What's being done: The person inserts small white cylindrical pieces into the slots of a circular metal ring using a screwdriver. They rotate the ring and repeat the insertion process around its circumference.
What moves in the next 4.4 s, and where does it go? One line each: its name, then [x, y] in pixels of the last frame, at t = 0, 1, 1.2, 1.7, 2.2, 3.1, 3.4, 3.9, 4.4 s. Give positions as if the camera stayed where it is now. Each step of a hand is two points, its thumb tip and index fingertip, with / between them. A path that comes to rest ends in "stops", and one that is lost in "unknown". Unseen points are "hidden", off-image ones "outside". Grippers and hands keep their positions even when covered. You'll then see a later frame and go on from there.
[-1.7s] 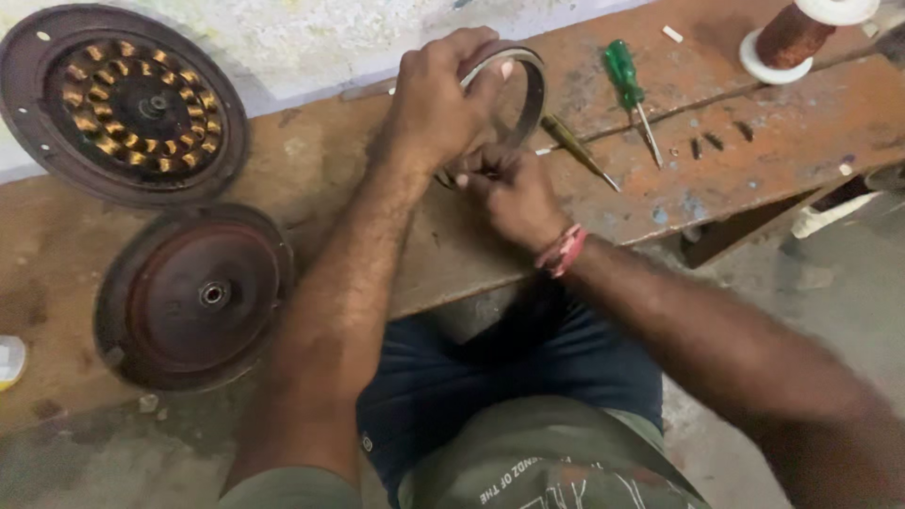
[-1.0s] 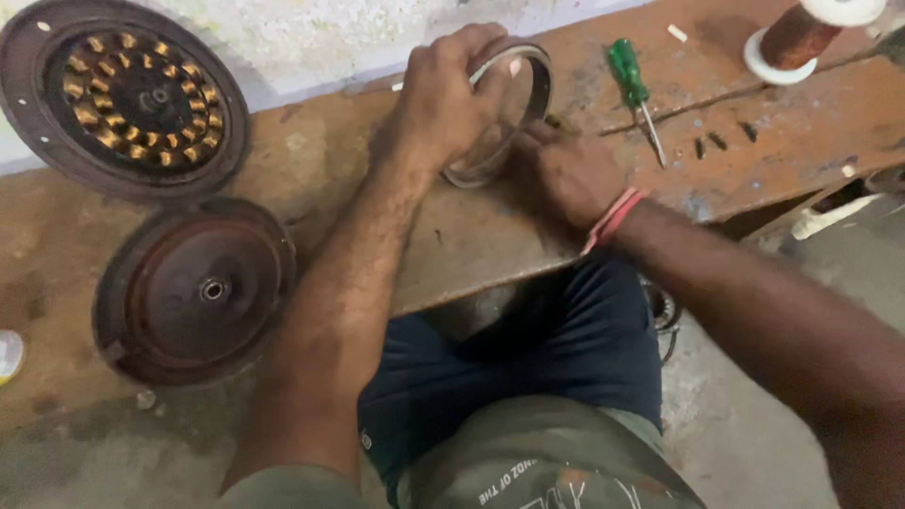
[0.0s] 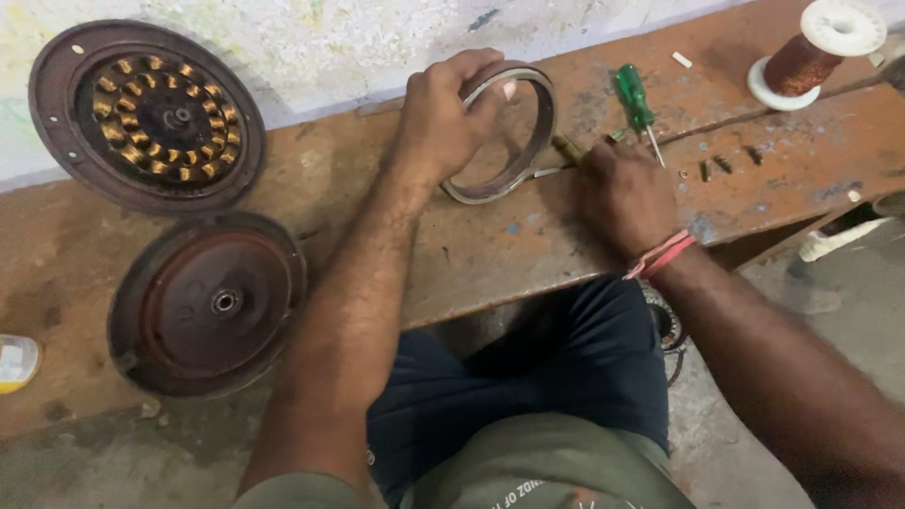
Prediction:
yellow-handled tester screwdriver: [577, 157] [556, 163] [554, 184] [549, 181] [551, 184] [559, 179] [558, 177] [562, 184] [563, 188]
left hand: [514, 85]/[498, 55] [520, 85]/[514, 74] [515, 85]/[510, 78] [516, 88]/[509, 75] [516, 84]/[507, 71] [522, 86]/[512, 78] [516, 88]/[507, 77] stops
right hand: [584, 179]/[590, 167] [547, 169]/[553, 156] [529, 191]/[541, 180] [529, 177]/[543, 174] [533, 185]/[544, 180] [537, 176]/[551, 174] [534, 174]/[546, 172] [531, 186]/[543, 181] [528, 188]/[541, 182]

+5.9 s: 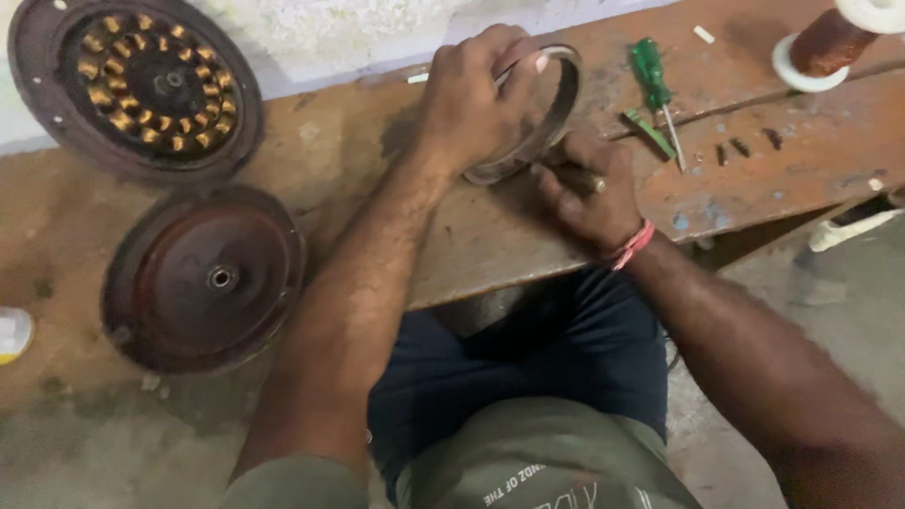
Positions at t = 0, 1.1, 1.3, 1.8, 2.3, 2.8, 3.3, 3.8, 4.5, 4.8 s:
circular metal rotor ring: [520, 115] [527, 107] [530, 105] [536, 102] [527, 108] stops
yellow-handled tester screwdriver: [570, 175] [649, 174] stops
green-backed sandpaper strip: [649, 134] [649, 134] [653, 126] [577, 173] [576, 157] hidden hidden hidden hidden hidden
left hand: [537, 57]/[524, 43] [526, 69]/[527, 44] [537, 57]/[529, 56] [529, 53]/[538, 40] [543, 69]/[547, 20] [549, 60]/[538, 14] [539, 55]/[541, 25] stops
right hand: [542, 169]/[555, 168] [647, 126]/[662, 123] [651, 138]/[665, 132] [589, 192]/[589, 176] [585, 174]/[580, 155] [576, 151]/[555, 125] [515, 188]/[511, 170] [521, 179]/[517, 157] [492, 174]/[489, 174] [564, 158]/[551, 133]

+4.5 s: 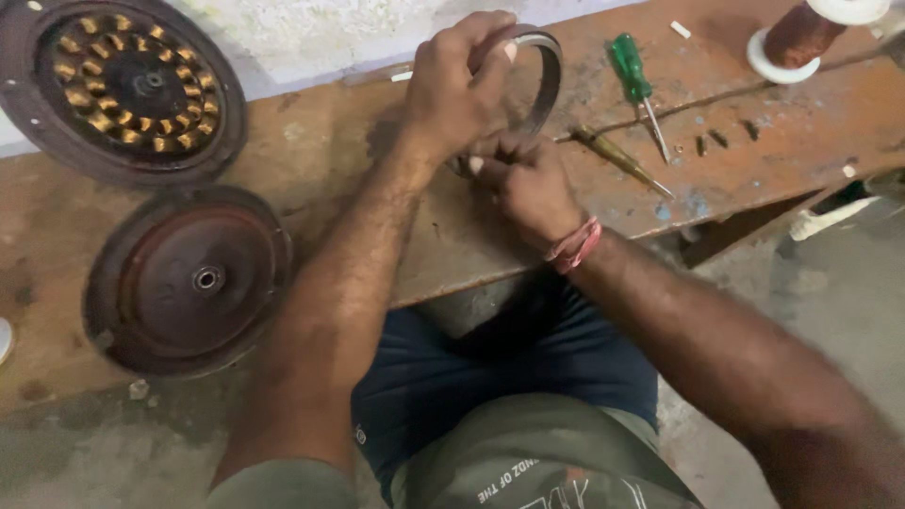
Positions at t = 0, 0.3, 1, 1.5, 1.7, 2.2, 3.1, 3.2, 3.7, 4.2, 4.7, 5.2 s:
right hand: [474, 168]/[471, 169] [542, 149]/[530, 125] [493, 168]/[492, 162] [512, 173]/[505, 146] [493, 181]/[484, 170] [473, 166]/[472, 164] [547, 152]/[540, 121] [519, 156]/[512, 126] [554, 137]/[533, 103] [554, 131]/[542, 112] [536, 149]/[522, 114] [533, 138]/[531, 132]

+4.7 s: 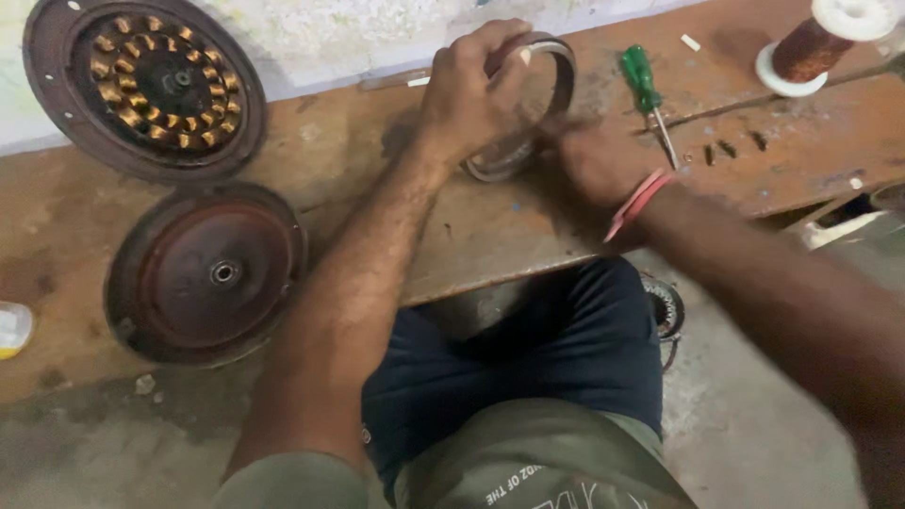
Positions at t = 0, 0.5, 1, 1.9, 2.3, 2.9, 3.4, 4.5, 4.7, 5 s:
green-backed sandpaper strip: hidden hidden [498, 168] [553, 132] [561, 132] [569, 132] hidden hidden hidden hidden
left hand: [519, 56]/[516, 25] [514, 54]/[514, 25] [504, 52]/[508, 22] [491, 43]/[499, 21] [494, 45]/[499, 25] [508, 46]/[507, 19] [514, 48]/[506, 20] [523, 55]/[518, 25] stops
right hand: [545, 157]/[531, 123] [542, 147]/[540, 141] [518, 172]/[524, 163] [572, 134]/[562, 120] [569, 137]/[562, 116] [574, 140]/[572, 131] [553, 155]/[548, 139] [525, 179]/[527, 145] [539, 169]/[535, 129] [534, 165]/[529, 146]

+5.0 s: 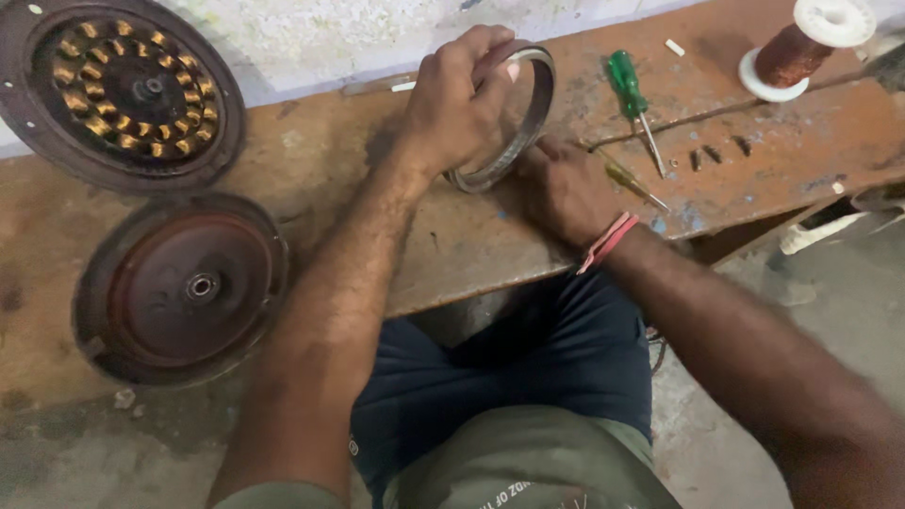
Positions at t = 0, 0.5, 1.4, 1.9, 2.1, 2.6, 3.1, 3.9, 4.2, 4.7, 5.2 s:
circular metal rotor ring: [499, 116] [484, 115] [495, 128] [496, 129] [497, 135] stops
left hand: [511, 66]/[506, 34] [470, 49]/[456, 36] [478, 60]/[456, 14] [466, 61]/[474, 77] [469, 70]/[482, 71] [465, 71]/[476, 74] [469, 73]/[482, 75] [462, 74]/[471, 75] [461, 75]/[471, 72] [460, 71]/[471, 72] [459, 69]/[465, 67]
right hand: [520, 175]/[516, 156] [566, 137]/[562, 121] [533, 132]/[538, 122] [531, 131]/[543, 131] [522, 108]/[533, 110] [524, 120]/[535, 122] [523, 114]/[537, 120] [515, 138]/[537, 140] [507, 122]/[530, 129] [510, 127]/[531, 136] [518, 130]/[535, 138]

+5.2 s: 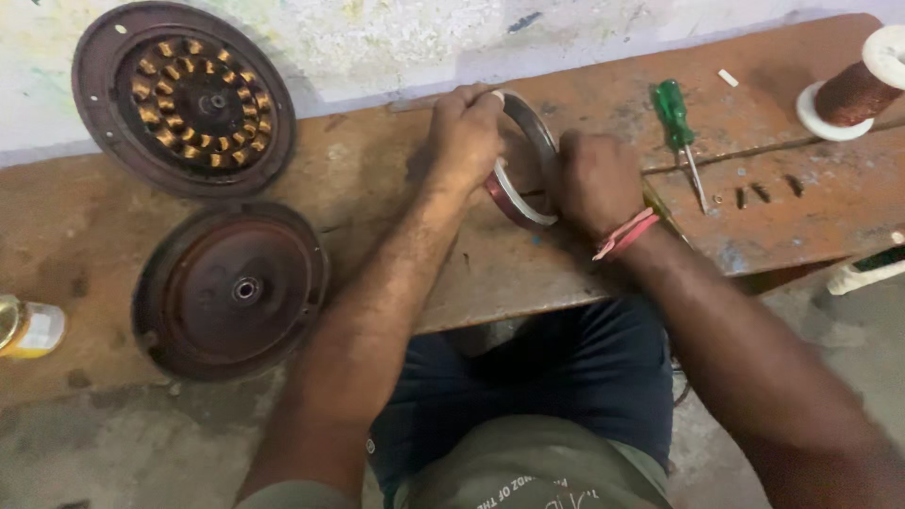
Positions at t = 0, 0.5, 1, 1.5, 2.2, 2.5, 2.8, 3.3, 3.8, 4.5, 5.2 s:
circular metal rotor ring: [522, 158] [519, 157] [517, 161] [495, 164] [516, 185] [516, 185] [516, 185] [515, 186] [513, 185] stops
green-backed sandpaper strip: hidden hidden hidden hidden [546, 171] [537, 174] [512, 148] [511, 146] [515, 143] [509, 138] [506, 140]
left hand: [494, 93]/[500, 89] [493, 96]/[499, 90] [491, 96]/[499, 94] [453, 114]/[451, 120] [491, 109]/[481, 101] [535, 162]/[548, 163] [463, 137]/[461, 134] [464, 144]/[462, 140] [489, 141]/[497, 123] [472, 135]/[473, 127] [473, 131]/[472, 125]
right hand: [549, 153]/[565, 161] [548, 150]/[564, 158] [541, 159]/[558, 160] [586, 127]/[596, 145] [568, 155]/[567, 139] [576, 156]/[574, 140] [554, 155]/[563, 137] [532, 152]/[542, 137] [524, 140]/[537, 131] [519, 140]/[539, 131] [515, 140]/[537, 131]

